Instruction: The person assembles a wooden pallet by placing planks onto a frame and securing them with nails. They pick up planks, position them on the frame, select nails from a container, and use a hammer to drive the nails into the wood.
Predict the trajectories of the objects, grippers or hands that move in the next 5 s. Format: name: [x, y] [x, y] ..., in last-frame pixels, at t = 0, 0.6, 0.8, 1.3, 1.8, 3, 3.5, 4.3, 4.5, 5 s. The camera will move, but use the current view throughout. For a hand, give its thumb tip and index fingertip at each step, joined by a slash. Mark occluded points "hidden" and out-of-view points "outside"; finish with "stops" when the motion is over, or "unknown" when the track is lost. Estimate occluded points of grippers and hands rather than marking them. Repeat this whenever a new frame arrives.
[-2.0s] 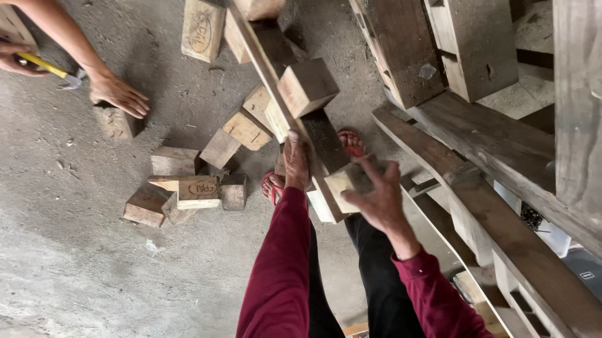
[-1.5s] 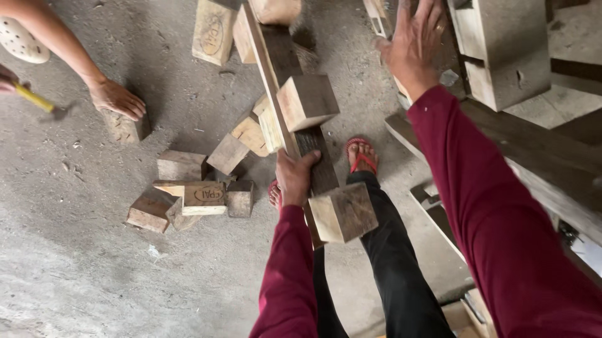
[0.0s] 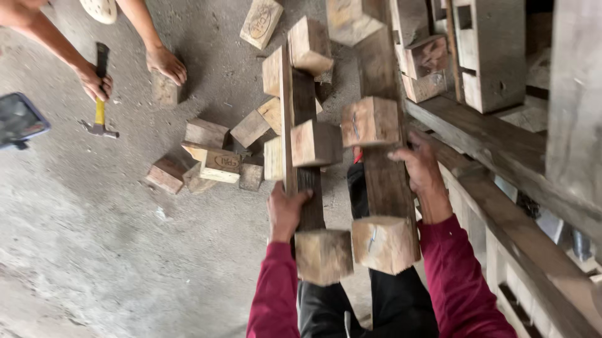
reddish plank with pale blocks: [280, 150] [246, 126] [280, 88] [520, 204] [555, 266] outside outside outside stops
narrow dark plank with blocks: [307, 150] [293, 145] [320, 133] [528, 253] [572, 296] outside outside outside outside outside
wide dark plank with blocks: [381, 127] [441, 128] [520, 169] outside outside outside outside outside outside outside
left hand: [308, 194]/[295, 189] [300, 218]/[276, 207] [313, 201]/[268, 166] [497, 286]/[487, 250] [541, 309]/[533, 286] outside outside outside outside outside
right hand: [394, 153]/[389, 130] [429, 189]/[427, 144] [464, 216]/[472, 173] outside/[570, 318] outside outside outside outside outside outside

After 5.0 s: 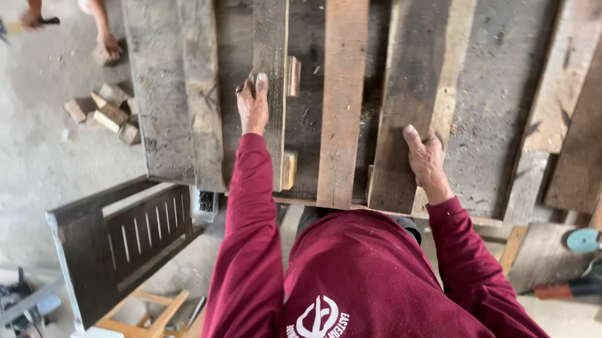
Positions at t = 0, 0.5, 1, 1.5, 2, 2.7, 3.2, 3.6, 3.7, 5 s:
reddish plank with pale blocks: [343, 99] [343, 99] [343, 99] [343, 99] [343, 99] [349, 115] [385, 126] [311, 109] [317, 106] [331, 91]
narrow dark plank with blocks: [270, 84] [276, 89] [301, 105] [267, 115] [267, 115] [296, 108] [338, 112] [362, 109] [362, 109] [368, 99]
wide dark plank with blocks: [412, 99] [413, 87] [371, 121] [227, 128] [227, 102] stops
left hand: [265, 76]/[254, 70] [269, 86]/[256, 74] [294, 100]/[291, 85] [213, 155]/[201, 134] [219, 159]/[202, 141] [299, 124]/[283, 100] [333, 132]/[321, 109] [304, 132]/[288, 100] [304, 124]/[291, 98] [338, 112]/[310, 92]
right hand: [408, 130]/[410, 129] [409, 129]/[411, 127] [360, 151]/[379, 148] [226, 129]/[238, 124] [229, 131]/[232, 124] [344, 133]/[355, 128] [388, 146]/[392, 138] [320, 129]/[329, 116] [325, 133]/[345, 118] [367, 116]/[392, 100]

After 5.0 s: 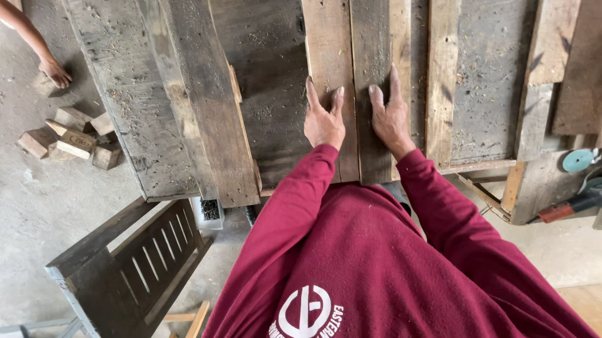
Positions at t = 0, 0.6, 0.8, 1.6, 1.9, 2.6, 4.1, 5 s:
reddish plank with pale blocks: [331, 70] [347, 60] [338, 69] [346, 71] stops
narrow dark plank with blocks: [373, 70] [388, 57] [379, 58] [391, 52] stops
yellowish weathered plank with blocks: hidden hidden hidden hidden hidden hidden [203, 65] [230, 61]
left hand: [342, 91]/[306, 78] [356, 94]/[324, 81] [351, 140]/[335, 113] [334, 228]/[329, 216] [270, 279]/[258, 269] [182, 296]/[177, 286] [192, 124]/[195, 117] [221, 88]/[225, 87]
right hand: [374, 88]/[395, 65] [368, 106]/[387, 78] [359, 114]/[361, 91] [339, 236]/[324, 225] [262, 279]/[246, 275] [188, 297]/[170, 289] [197, 124]/[194, 116] [241, 79]/[244, 69]

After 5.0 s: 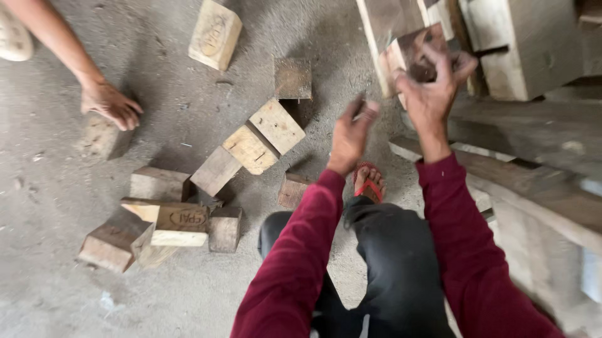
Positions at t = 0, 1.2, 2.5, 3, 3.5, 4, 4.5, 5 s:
yellowish weathered plank with blocks: [404, 33] outside outside outside outside outside hidden hidden
left hand: [375, 107]/[361, 93] outside outside outside outside outside outside outside
right hand: [400, 73]/[425, 51] outside outside outside outside outside outside outside

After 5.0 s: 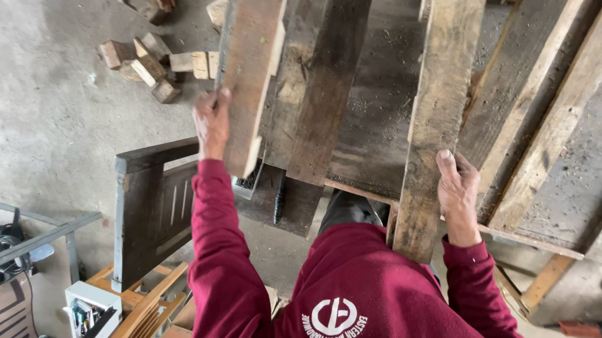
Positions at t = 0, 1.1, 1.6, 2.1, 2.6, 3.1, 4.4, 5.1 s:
reddish plank with pale blocks: [246, 66] [264, 10] stops
narrow dark plank with blocks: [503, 80] [503, 80] [463, 135] [463, 127] [471, 118] [478, 101] [538, 76] [538, 76]
yellowish weathered plank with blocks: [440, 103] [454, 106] [447, 116] [457, 105] [462, 101] [494, 124] outside outside
left hand: [224, 89]/[222, 100] [436, 134]/[426, 112] [443, 129]/[431, 112] [457, 121]/[441, 96] [459, 123]/[445, 99] [494, 172]/[476, 139] outside outside
right hand: [445, 152]/[438, 164] [480, 143]/[498, 135] [492, 140]/[505, 133] [495, 140]/[509, 135] [505, 140]/[519, 131] [507, 144]/[510, 131] outside outside

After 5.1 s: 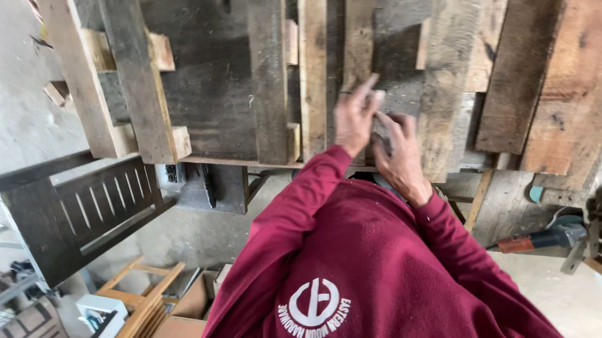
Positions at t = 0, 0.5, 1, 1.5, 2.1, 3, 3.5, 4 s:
narrow dark plank with blocks: [268, 66] [261, 60] [262, 54] [257, 45] [169, 42] [242, 45] [242, 52] [289, 38]
left hand: [380, 95]/[375, 77] [252, 76]/[239, 60] [240, 73]/[233, 56] [245, 52]/[235, 31] [193, 69]/[199, 24] [235, 63]/[218, 38] [250, 51]/[220, 1] [257, 71]/[249, 64]
right hand: [377, 138]/[379, 110] [266, 90]/[274, 85] [267, 91]/[279, 86] [250, 69]/[252, 70] [236, 107]/[264, 98] [254, 103]/[265, 109] [246, 102]/[262, 101] [298, 31]/outside

